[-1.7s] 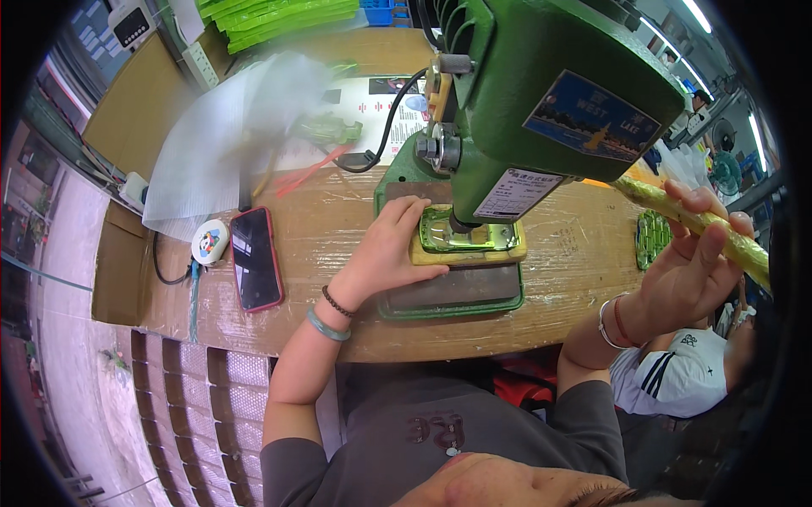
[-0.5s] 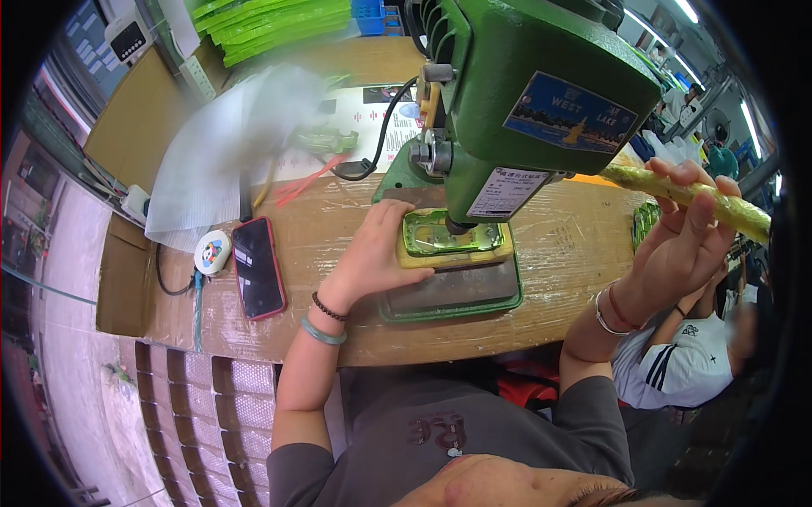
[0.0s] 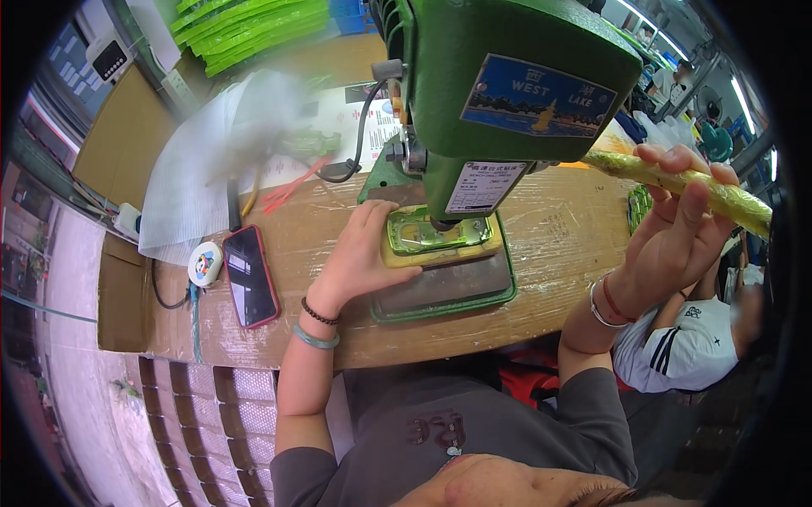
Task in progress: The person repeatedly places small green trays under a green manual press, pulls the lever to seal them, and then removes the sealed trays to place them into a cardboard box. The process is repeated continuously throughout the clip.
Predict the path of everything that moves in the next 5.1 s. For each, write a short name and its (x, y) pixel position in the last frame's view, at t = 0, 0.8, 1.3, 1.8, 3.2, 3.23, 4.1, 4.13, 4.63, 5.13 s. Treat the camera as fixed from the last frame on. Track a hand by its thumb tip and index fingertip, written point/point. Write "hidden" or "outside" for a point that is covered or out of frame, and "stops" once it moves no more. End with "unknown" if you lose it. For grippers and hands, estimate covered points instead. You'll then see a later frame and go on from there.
yellow-wrapped press lever: (683, 184) (601, 16) hidden hidden hidden hidden hidden hidden hidden hidden
yellow mold block: (443, 251) (438, 250) (439, 253) (441, 234) (433, 230) (433, 230) (433, 230) (433, 230) (433, 230) (441, 246)
shiny green tray-like shell: (439, 231) (434, 230) (434, 231) (548, 202) hidden hidden (624, 214) stops
shiny green tray-like shell: hidden hidden hidden hidden outside outside (407, 332) (412, 330) (373, 229) (436, 229)
left hand: (413, 269)/(397, 205) (411, 268)/(394, 206) (410, 268)/(395, 205) (407, 267)/(393, 206) outside outside (398, 350)/(370, 305) (402, 350)/(374, 299) (359, 258)/(341, 208) (427, 257)/(408, 199)
right hand: (705, 192)/(709, 154) (590, 33)/(585, 12) (487, 211)/(495, 204) (584, 191)/(589, 183) (480, 307)/(463, 298) (481, 305)/(465, 297) (448, 307)/(429, 296) (452, 301)/(433, 292) (500, 235)/(493, 227) (482, 219)/(492, 220)

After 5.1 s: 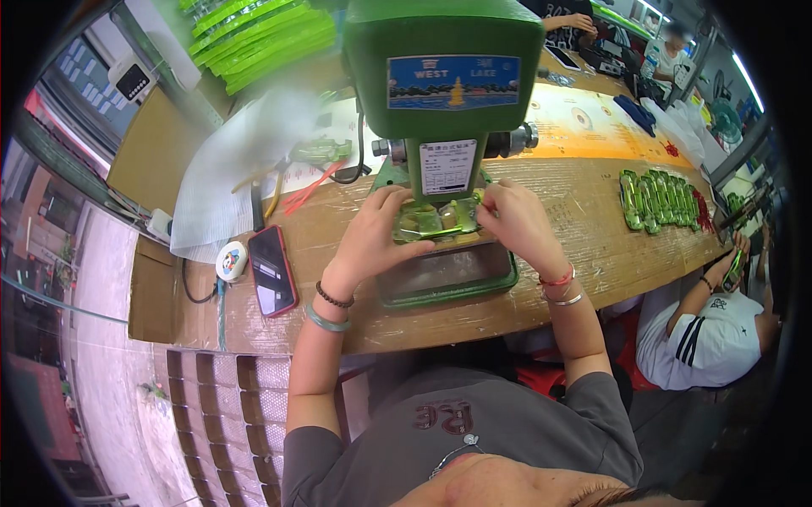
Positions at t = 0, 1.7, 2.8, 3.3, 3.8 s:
yellow-wrapped press lever: hidden (646, 113) (646, 83) (647, 118) (649, 175)
yellow mold block: (441, 236) (445, 239) (453, 237) (457, 236) (461, 237)
shiny green tray-like shell: (438, 221) (441, 222) (449, 221) (453, 220) (456, 220)
right hand: (481, 209)/(491, 210) (661, 111)/(652, 75) (633, 80)/(634, 53) (646, 119)/(649, 82) (646, 187)/(667, 153)

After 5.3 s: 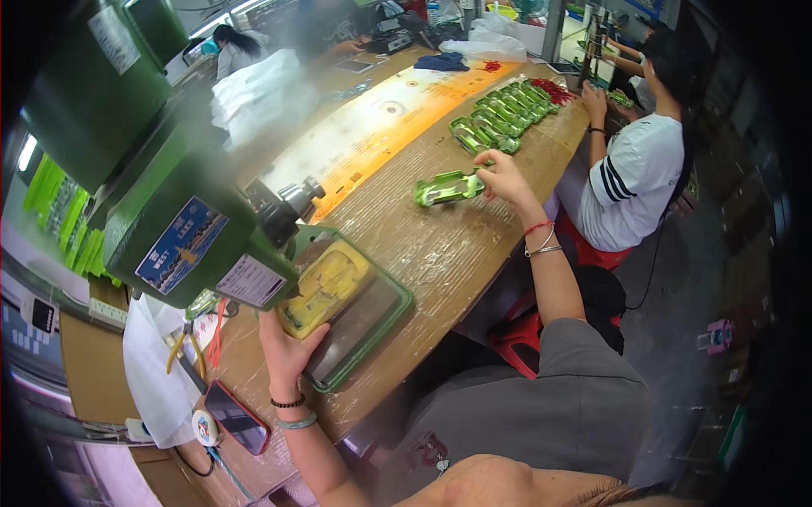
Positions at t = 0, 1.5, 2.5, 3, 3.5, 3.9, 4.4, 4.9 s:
yellow mold block: (325, 290) (310, 303) (310, 303) (310, 303) (310, 303) (310, 303) (310, 303) (319, 312)
shiny green tray-like shell: (450, 189) hidden hidden hidden hidden hidden (473, 141) (473, 141)
shiny green tray-like shell: hidden outside (325, 385) (324, 392) (235, 404) (231, 380) (247, 356) (309, 296)
left hand: (324, 327)/(276, 290) outside (323, 438)/(270, 446) (351, 433)/(297, 420) (264, 420)/(225, 418) (250, 400)/(212, 394) (259, 382)/(218, 361) (307, 324)/(272, 301)
right hand: (475, 171)/(473, 162) (368, 332)/(356, 332) (330, 374)/(306, 367) (326, 357)/(309, 352) (368, 329)/(358, 336) (372, 307)/(361, 308) (411, 297)/(401, 300) (333, 267)/(343, 256)

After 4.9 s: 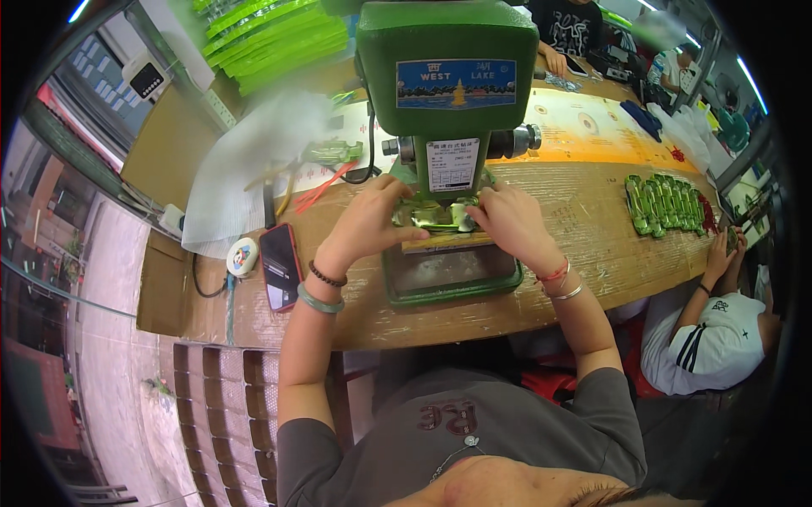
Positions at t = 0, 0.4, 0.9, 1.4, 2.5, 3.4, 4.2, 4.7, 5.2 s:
yellow-wrapped press lever: hidden hidden hidden (636, 84) (647, 108) (623, 18) hidden hidden hidden
yellow mold block: (447, 234) (459, 234) (460, 234) (460, 234) (447, 236) (446, 235) (441, 227) (451, 221) (428, 246)
shiny green tray-like shell: (440, 215) (456, 219) (460, 219) (460, 218) (448, 223) (446, 221) (480, 205) (643, 236) hidden
left hand: (424, 236)/(407, 195) (437, 257)/(421, 188) (442, 257)/(422, 193) (441, 254)/(422, 193) (426, 257)/(412, 199) (425, 257)/(411, 198) (415, 257)/(402, 201) (415, 255)/(401, 194) (353, 358)/(307, 318)
right hand: (476, 209)/(489, 207) (500, 205)/(511, 208) (521, 75)/(517, 72) (649, 66)/(639, 34) (656, 104)/(654, 72) (588, 50)/(585, 31) (513, 179)/(523, 180) (631, 229)/(654, 222) (580, 221)/(616, 190)

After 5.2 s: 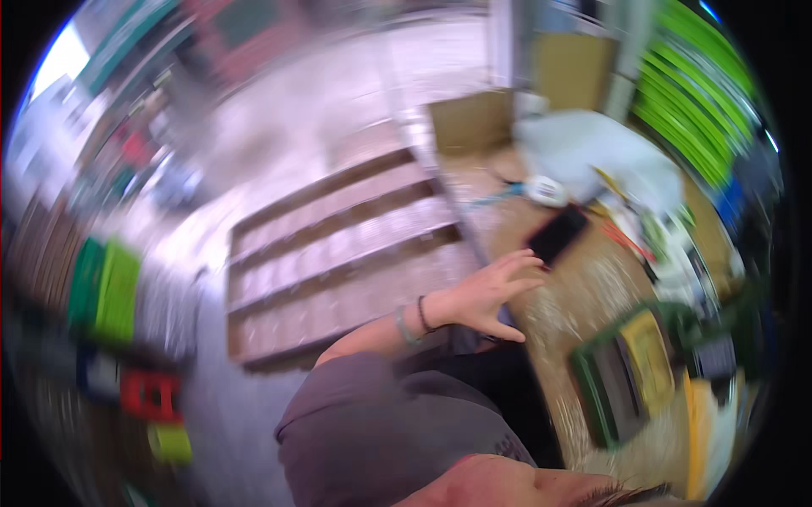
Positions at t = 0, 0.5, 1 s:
divided cardboard tray: (349, 260) (319, 266) (319, 267)
left hand: (515, 336)/(538, 280) (438, 235)/(427, 226) (444, 236)/(437, 232)
right hand: (652, 471)/(677, 488) (596, 421)/(625, 408) (609, 486)/(614, 484)

